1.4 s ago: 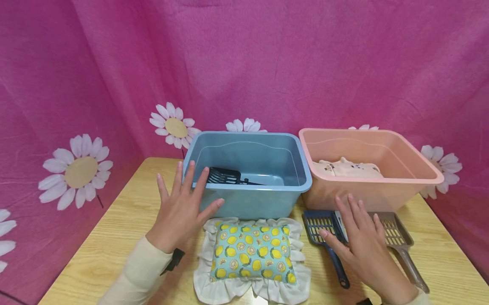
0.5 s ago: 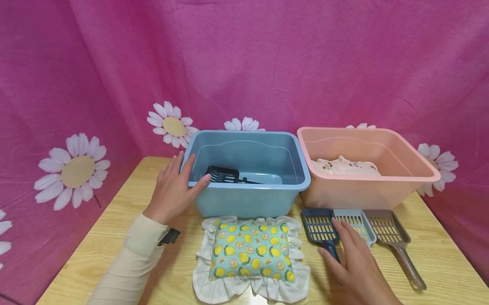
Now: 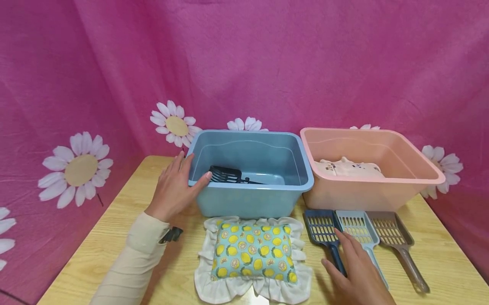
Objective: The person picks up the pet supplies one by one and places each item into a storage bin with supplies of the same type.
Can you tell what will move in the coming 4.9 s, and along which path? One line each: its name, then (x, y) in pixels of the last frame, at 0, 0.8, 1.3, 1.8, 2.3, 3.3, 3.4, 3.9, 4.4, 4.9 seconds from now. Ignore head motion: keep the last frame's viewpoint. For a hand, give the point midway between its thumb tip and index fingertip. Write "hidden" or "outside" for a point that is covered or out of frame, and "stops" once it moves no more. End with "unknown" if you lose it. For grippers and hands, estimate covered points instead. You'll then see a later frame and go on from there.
dark blue litter scoop: (325, 236) (325, 236) (325, 236) (323, 236) (327, 238) (331, 239) (333, 237) (336, 228) (332, 225) (327, 230)
right hand: (326, 238) (328, 245) (329, 249) (331, 250) (334, 247) (349, 247) (351, 246) (355, 241) (355, 238) (351, 242)

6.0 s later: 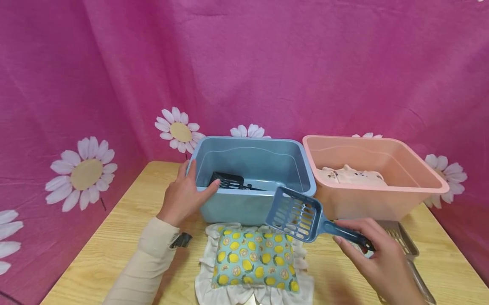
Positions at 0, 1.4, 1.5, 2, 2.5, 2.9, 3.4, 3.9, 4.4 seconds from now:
dark blue litter scoop: (308, 219) (287, 176) (285, 175) (276, 169) (264, 167) (259, 165) (250, 162) (245, 164) (240, 167)
right hand: (334, 228) (311, 182) (310, 181) (301, 174) (289, 171) (284, 168) (274, 164) (268, 164) (261, 165)

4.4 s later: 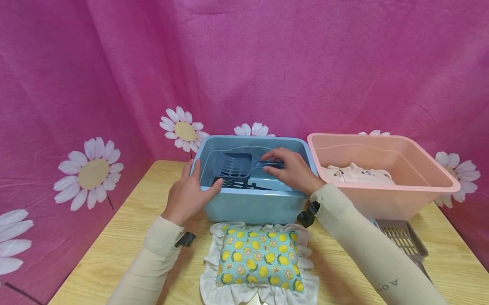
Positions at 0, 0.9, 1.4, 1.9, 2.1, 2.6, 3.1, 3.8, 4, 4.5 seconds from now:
dark blue litter scoop: (244, 166) (243, 174) (244, 179) (248, 186) (251, 185) hidden hidden hidden hidden hidden
right hand: (265, 164) (263, 170) (264, 174) (263, 180) (264, 181) (264, 184) (263, 182) (263, 173) (265, 171) (277, 172)

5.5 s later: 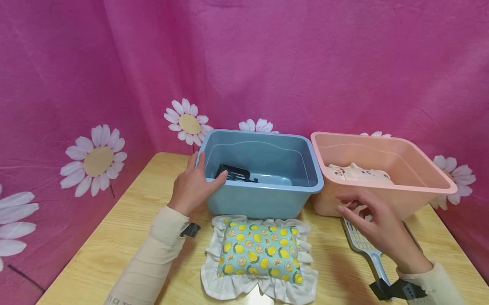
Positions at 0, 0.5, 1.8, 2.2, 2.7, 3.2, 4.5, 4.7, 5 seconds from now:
right hand: (336, 201) (349, 220) (370, 249) (367, 251) (365, 253) (368, 251) (380, 247) (382, 249) (388, 252)

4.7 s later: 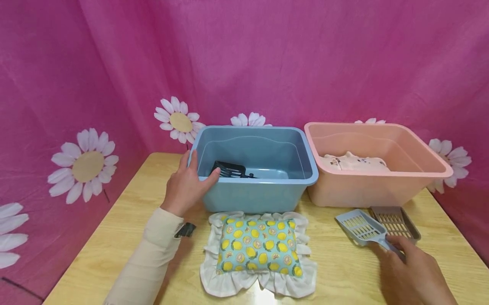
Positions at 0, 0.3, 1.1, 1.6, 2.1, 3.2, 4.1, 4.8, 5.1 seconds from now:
light blue litter scoop: (367, 231) (367, 232) (364, 222) (364, 219) (359, 218) (345, 205) (331, 189) (306, 177) (296, 169)
right hand: (379, 238) (384, 240) (382, 231) (382, 228) (380, 228) (370, 214) (357, 198) (330, 182) (321, 176)

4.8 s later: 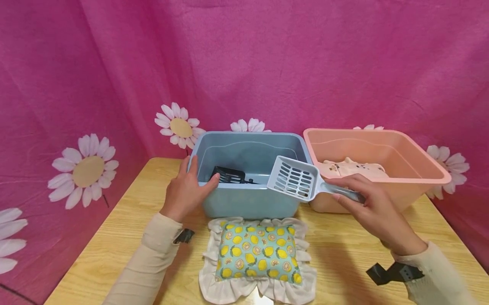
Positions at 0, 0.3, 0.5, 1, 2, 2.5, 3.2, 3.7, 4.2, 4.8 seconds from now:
light blue litter scoop: (305, 182) (295, 174) (287, 170) (272, 166) (247, 167) (241, 170) (238, 173) (243, 179) hidden hidden
right hand: (329, 187) (320, 182) (311, 176) (296, 170) (271, 166) (265, 167) (260, 169) (258, 172) (257, 173) (272, 167)

